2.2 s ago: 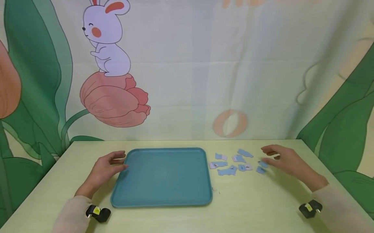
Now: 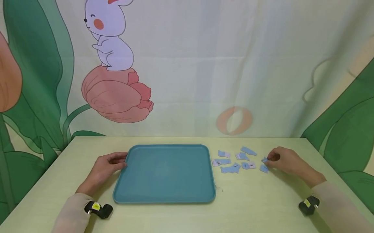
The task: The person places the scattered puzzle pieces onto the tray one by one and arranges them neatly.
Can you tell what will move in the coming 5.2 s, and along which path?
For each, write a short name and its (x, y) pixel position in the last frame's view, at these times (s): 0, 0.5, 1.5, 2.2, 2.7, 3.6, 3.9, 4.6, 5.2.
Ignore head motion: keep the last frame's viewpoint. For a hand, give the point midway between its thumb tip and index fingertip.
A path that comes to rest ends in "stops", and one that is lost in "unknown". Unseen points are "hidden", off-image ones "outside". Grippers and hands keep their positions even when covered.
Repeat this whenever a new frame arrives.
small jagged blue puzzle piece: (265, 161) (266, 160) (242, 148) (207, 145) (187, 146) (152, 147) (147, 149) (139, 153) (139, 154)
right hand: (261, 159) (261, 158) (237, 147) (205, 144) (186, 144) (154, 145) (149, 147) (143, 150) (143, 151)

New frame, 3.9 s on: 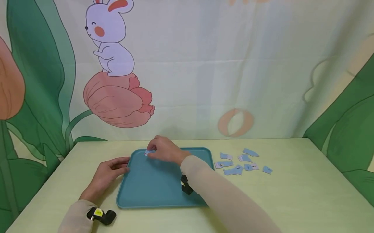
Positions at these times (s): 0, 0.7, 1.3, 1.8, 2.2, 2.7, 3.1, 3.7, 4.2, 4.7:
small jagged blue puzzle piece: (149, 153) (141, 157) stops
right hand: (151, 151) (145, 154) (145, 154) (154, 148) (169, 145) (201, 142) (223, 138) (241, 141) (245, 145) (246, 148)

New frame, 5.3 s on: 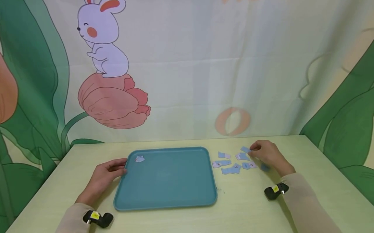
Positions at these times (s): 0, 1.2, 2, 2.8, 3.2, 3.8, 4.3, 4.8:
long tapered blue puzzle piece: (247, 150) (247, 144) (221, 138) (191, 142) (178, 146) (164, 152) (159, 156) (156, 157)
right hand: (245, 149) (242, 143) (219, 138) (191, 141) (180, 144) (167, 149) (163, 153) (159, 152)

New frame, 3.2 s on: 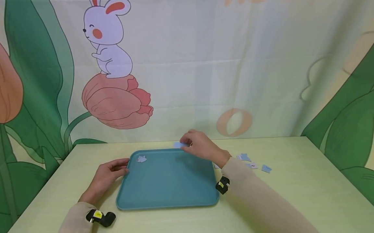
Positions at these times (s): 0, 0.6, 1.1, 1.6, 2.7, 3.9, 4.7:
long tapered blue puzzle piece: (180, 146) (166, 152) (161, 156) (157, 157) stops
right hand: (182, 144) (169, 149) (164, 153) (161, 153) (159, 153) (168, 149) (196, 141)

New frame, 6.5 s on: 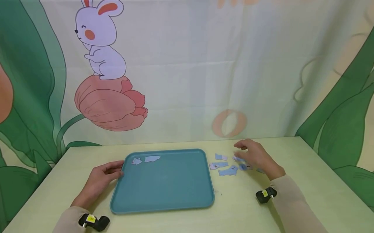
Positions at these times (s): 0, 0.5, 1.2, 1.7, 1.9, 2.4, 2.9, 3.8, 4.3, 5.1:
blue puzzle piece with pink end: (238, 159) (238, 157) (238, 156) (238, 156) (238, 156) (238, 155) (238, 152) (208, 146) (189, 145) (173, 150)
right hand: (231, 147) (233, 152) (236, 153) (236, 154) (236, 154) (237, 154) (235, 150) (208, 145) (190, 144) (176, 148)

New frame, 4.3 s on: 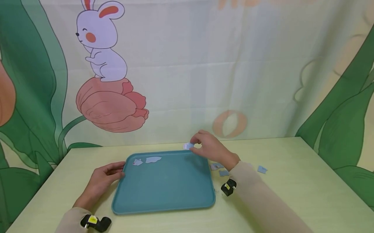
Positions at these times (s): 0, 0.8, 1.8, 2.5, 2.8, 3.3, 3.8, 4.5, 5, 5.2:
blue puzzle piece with pink end: (189, 146) (174, 151) (170, 158) stops
right hand: (190, 145) (177, 149) (172, 154) (172, 155) (176, 152) (191, 146) (207, 146) (219, 149) (221, 153) (221, 154)

